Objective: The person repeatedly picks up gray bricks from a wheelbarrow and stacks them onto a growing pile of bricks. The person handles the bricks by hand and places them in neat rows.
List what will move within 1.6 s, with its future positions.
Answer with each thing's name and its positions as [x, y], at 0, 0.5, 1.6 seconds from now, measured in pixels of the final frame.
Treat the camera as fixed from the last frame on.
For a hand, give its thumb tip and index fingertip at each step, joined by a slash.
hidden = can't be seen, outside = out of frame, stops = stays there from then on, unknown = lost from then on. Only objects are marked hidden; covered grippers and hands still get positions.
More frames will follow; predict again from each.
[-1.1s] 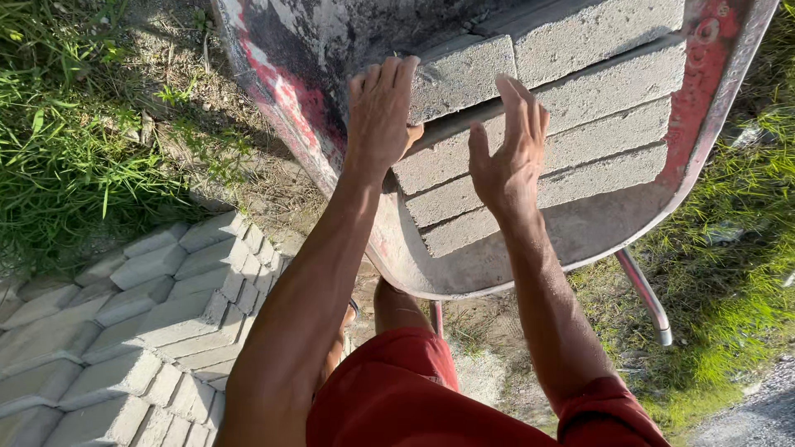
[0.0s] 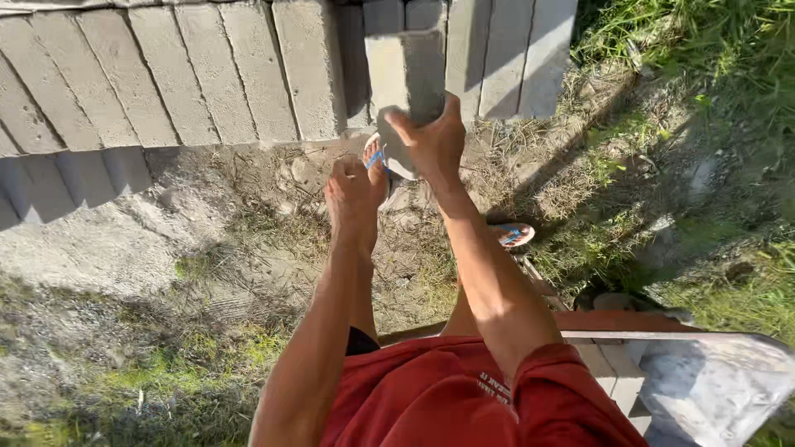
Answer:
gray concrete brick: [406, 82] [367, 72] hidden
left hand: [372, 163]/[367, 168] [386, 158]/[394, 152] [642, 439]/[663, 418]
right hand: [395, 120]/[442, 100] [389, 86]/[413, 66] outside

